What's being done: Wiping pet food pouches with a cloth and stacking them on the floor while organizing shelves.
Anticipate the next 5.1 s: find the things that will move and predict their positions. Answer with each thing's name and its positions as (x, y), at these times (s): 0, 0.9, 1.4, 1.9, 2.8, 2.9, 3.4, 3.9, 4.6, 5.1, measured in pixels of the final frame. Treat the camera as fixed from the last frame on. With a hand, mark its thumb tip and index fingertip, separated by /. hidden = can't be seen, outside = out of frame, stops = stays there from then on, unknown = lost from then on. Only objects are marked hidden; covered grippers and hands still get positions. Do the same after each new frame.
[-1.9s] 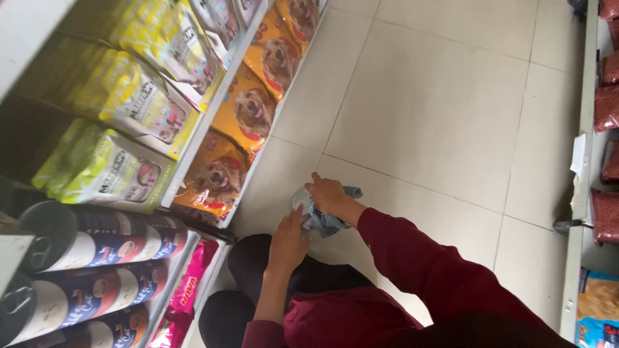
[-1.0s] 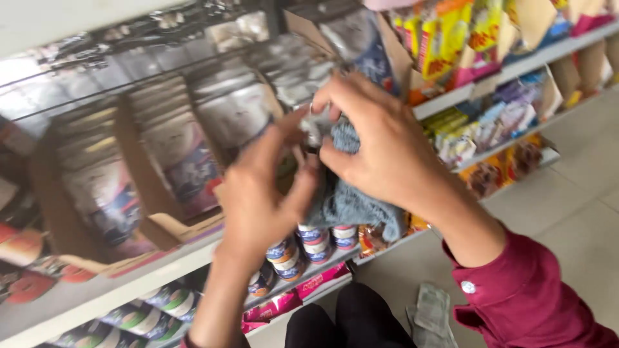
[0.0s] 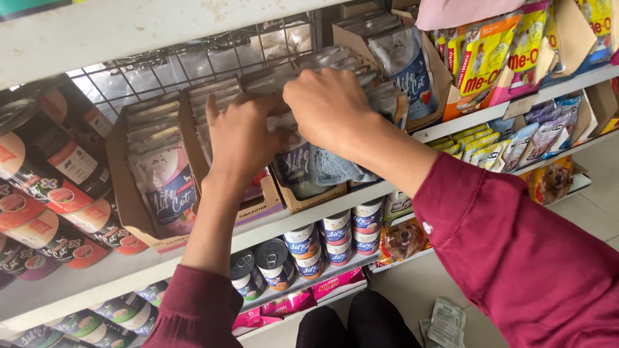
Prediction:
blue-grey cleaning cloth: (334, 166) (533, 249) (524, 314) (500, 338) (456, 342) outside (464, 302) (384, 203) (310, 153) (313, 159)
bunch of green and blue Life Cat pouches: (298, 155) (420, 202) (475, 282) (439, 313) (475, 334) stops
blue Life Cat pouch: hidden hidden hidden hidden hidden hidden hidden (272, 97) (278, 123) (280, 133)
left hand: (288, 141)/(285, 114) (453, 191)/(462, 174) (489, 285)/(505, 264) (437, 318)/(443, 302) (418, 326)/(424, 306) (416, 326)/(423, 305) (433, 288)/(431, 270) (311, 144)/(312, 139) (265, 90)/(269, 89) (259, 93)/(265, 99)
right hand: (312, 117)/(305, 107) (519, 190)/(525, 187) (525, 281)/(519, 271) (468, 306)/(468, 311) (461, 313)/(460, 298) (459, 324)/(459, 323) (444, 259)/(442, 245) (341, 125)/(333, 116) (277, 96)/(280, 86) (288, 99)/(290, 100)

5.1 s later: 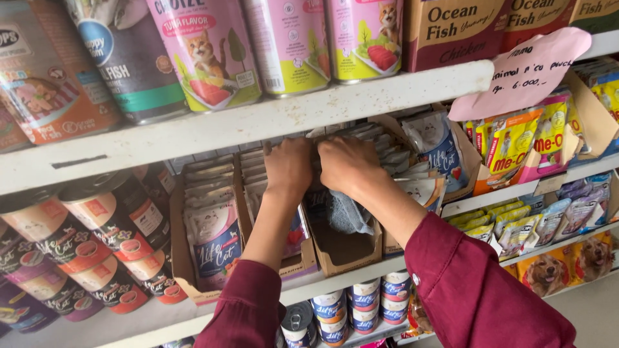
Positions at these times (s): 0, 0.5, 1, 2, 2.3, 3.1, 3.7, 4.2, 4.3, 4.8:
blue-grey cleaning cloth: (346, 213) (355, 218) (539, 290) outside outside outside outside outside (494, 334) (519, 337)
blue Life Cat pouch: (317, 189) (328, 179) (474, 229) outside outside outside outside outside outside outside
left hand: (300, 152)/(304, 157) (313, 159)/(319, 155) (480, 214)/(493, 202) outside/(467, 346) outside outside outside (467, 340)/outside (473, 342)/outside outside
right hand: (327, 161)/(328, 161) (347, 155)/(344, 166) (537, 211)/(548, 226) outside outside outside outside/(503, 347) (502, 339)/(510, 335) (503, 320)/(505, 302) (530, 325)/(537, 307)

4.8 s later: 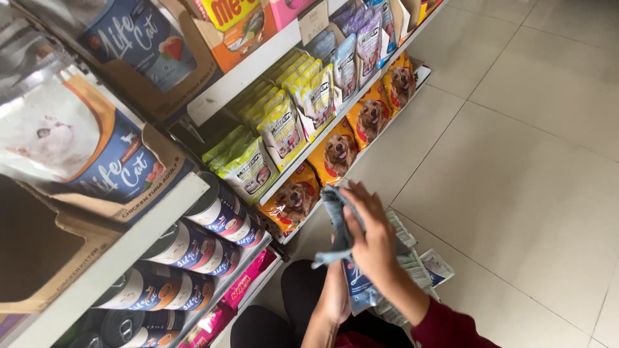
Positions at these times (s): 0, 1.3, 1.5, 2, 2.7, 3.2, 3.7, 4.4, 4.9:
blue-grey cleaning cloth: (338, 224) (401, 249) (379, 233) (344, 212) (338, 231) (374, 229) (363, 213) (377, 206) (361, 240)
blue Life Cat pouch: (360, 282) (349, 260) (358, 271) (367, 262) (347, 274) (351, 236) (380, 269) (371, 269) (344, 228)
left hand: (337, 246)/(361, 233) (275, 240)/(316, 220) (321, 240)/(365, 236) (322, 245)/(360, 223) (310, 244)/(338, 215) (327, 231)/(320, 216) (355, 243)/(365, 223) (362, 240)/(378, 247) (330, 218)/(352, 209)
right hand: (344, 207)/(341, 189) (391, 241)/(383, 212) (366, 217)/(366, 202) (347, 204)/(346, 186) (344, 244)/(334, 228) (371, 242)/(367, 225) (366, 228)/(367, 194) (367, 232)/(383, 203) (355, 271)/(348, 254)

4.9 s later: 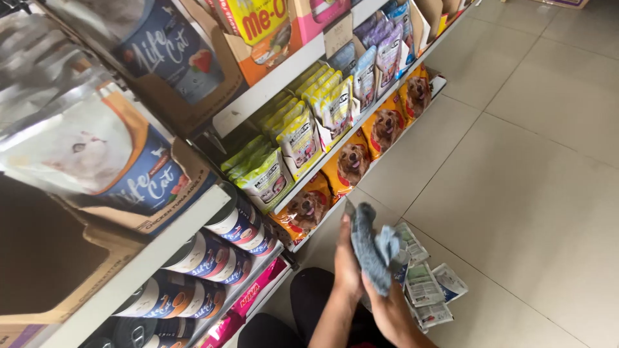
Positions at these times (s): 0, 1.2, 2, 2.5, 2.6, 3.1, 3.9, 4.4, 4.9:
blue-grey cleaning cloth: (372, 246) (348, 214) (379, 182) (374, 168) (345, 176) (204, 243) (154, 187) (160, 181) (172, 182)
blue Life Cat pouch: (354, 232) hidden (340, 197) (287, 243) (183, 313) hidden outside outside outside
left hand: (342, 223)/(365, 214) (330, 211)/(363, 208) (370, 214)/(338, 145) (292, 239)/(282, 204) (233, 245)/(233, 206) outside outside outside outside
right hand: (365, 278)/(358, 260) (342, 252)/(339, 215) (368, 215)/(347, 212) (341, 183)/(342, 156) (316, 191)/(317, 164) (198, 237)/(198, 202) (161, 214)/(165, 186) (162, 207)/(172, 179) (174, 203)/(181, 174)

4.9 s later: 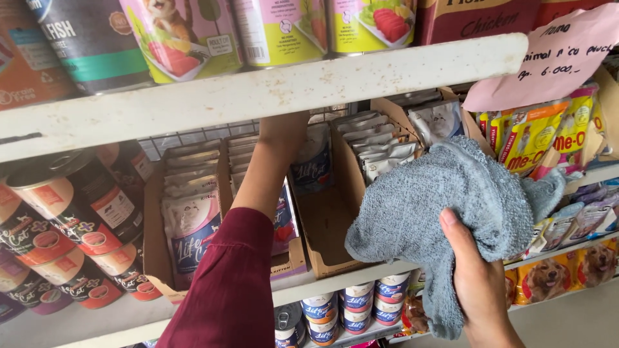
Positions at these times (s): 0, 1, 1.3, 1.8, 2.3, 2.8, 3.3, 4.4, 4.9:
blue-grey cleaning cloth: (445, 208) (324, 224) (337, 228) (320, 219) outside (420, 304) (377, 265) outside outside
blue Life Cat pouch: (311, 159) (310, 153) (318, 149) (318, 149) (318, 149) (318, 149) (318, 149) hidden hidden
left hand: (317, 118)/(312, 91) (301, 161)/(291, 154) (295, 162)/(288, 155) (293, 163)/(288, 157) (314, 146)/(306, 119) (344, 230)/(344, 227) (354, 253)/(366, 226) outside outside
right hand: (449, 222)/(444, 205) (317, 189)/(317, 186) (332, 226)/(349, 232) (337, 225)/(333, 223) outside (449, 333)/(430, 301) (395, 295)/(389, 259) outside outside

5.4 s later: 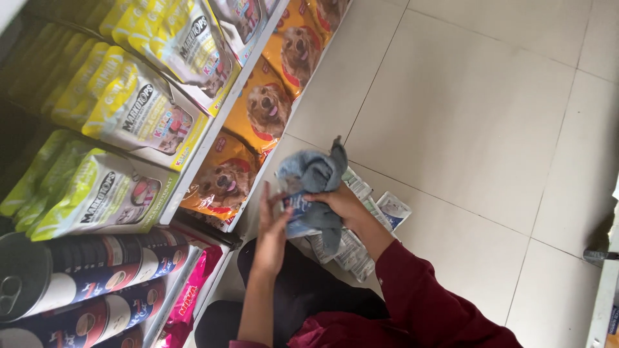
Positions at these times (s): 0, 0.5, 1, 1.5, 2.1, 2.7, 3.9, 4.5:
blue-grey cleaning cloth: (314, 179) (230, 204) (200, 211) (198, 168) (170, 183) (236, 174) (254, 146) (163, 236)
blue Life Cat pouch: (300, 208) (226, 292) (198, 305) (208, 279) (209, 284) (183, 299) outside (153, 345)
left hand: (294, 206)/(266, 183) (237, 199)/(256, 176) (231, 193)/(258, 177) (190, 199)/(221, 188) (159, 208)/(182, 173) (155, 238)/(120, 192) (223, 229)/(250, 201) (141, 242)/(177, 207)
right hand: (296, 199)/(315, 175) (226, 252)/(242, 182) (219, 227)/(209, 203) (214, 207)/(209, 157) (188, 232)/(171, 196) (246, 250)/(247, 227) (226, 173)/(233, 148) (180, 283)/(160, 255)

